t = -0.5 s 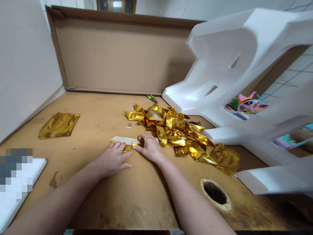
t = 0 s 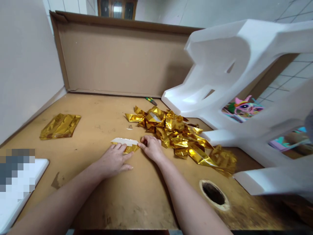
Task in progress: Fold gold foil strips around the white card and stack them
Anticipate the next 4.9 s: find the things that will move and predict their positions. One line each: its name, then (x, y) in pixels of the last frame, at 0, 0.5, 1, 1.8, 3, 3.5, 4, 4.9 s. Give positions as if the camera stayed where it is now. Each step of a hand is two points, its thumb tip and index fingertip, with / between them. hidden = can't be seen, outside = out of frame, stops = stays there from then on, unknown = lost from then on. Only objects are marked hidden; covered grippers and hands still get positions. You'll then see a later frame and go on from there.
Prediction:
left hand: (132, 167)/(133, 152) (131, 167)/(132, 153) (116, 148)/(120, 147) (119, 148)/(121, 147) (116, 142)/(119, 140) (115, 142)/(116, 140) (114, 142)/(117, 143) (125, 151)/(125, 148)
right hand: (140, 143)/(141, 143) (134, 145)/(131, 147) (132, 147)/(131, 147) (132, 149)/(132, 146) (131, 142)/(130, 144) (134, 144)/(132, 138) (134, 142)/(131, 143) (131, 147)/(126, 144)

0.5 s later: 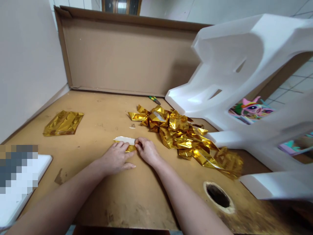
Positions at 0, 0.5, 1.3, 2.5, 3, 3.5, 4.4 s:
left hand: (134, 166)/(135, 152) (119, 146)/(123, 146) (122, 147)/(124, 146) (118, 140)/(122, 139) (117, 141)/(119, 138) (117, 140)/(119, 141) (128, 150)/(128, 147)
right hand: (137, 144)/(134, 146) (135, 147)/(134, 146) (135, 148)/(135, 146) (134, 142)/(133, 143) (137, 143)/(134, 137) (136, 141)/(134, 142) (134, 146)/(128, 143)

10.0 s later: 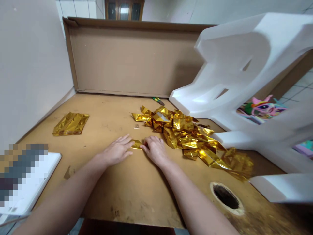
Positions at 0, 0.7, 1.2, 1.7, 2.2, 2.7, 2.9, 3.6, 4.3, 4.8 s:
gold foil sheet with white backing: (136, 144) (134, 144) (133, 145) (131, 143) (129, 143) (132, 144) stops
left hand: (131, 152)/(134, 143) (140, 166)/(135, 142) (137, 166)/(130, 143) (136, 166)/(130, 143) (131, 163)/(124, 142) (137, 167)/(132, 144) (133, 163)/(129, 144) (121, 147)/(122, 148) (121, 145)/(121, 150) (121, 144)/(121, 148)
right hand: (141, 143)/(143, 146) (128, 154)/(130, 139) (130, 154)/(134, 140) (127, 153)/(133, 139) stops

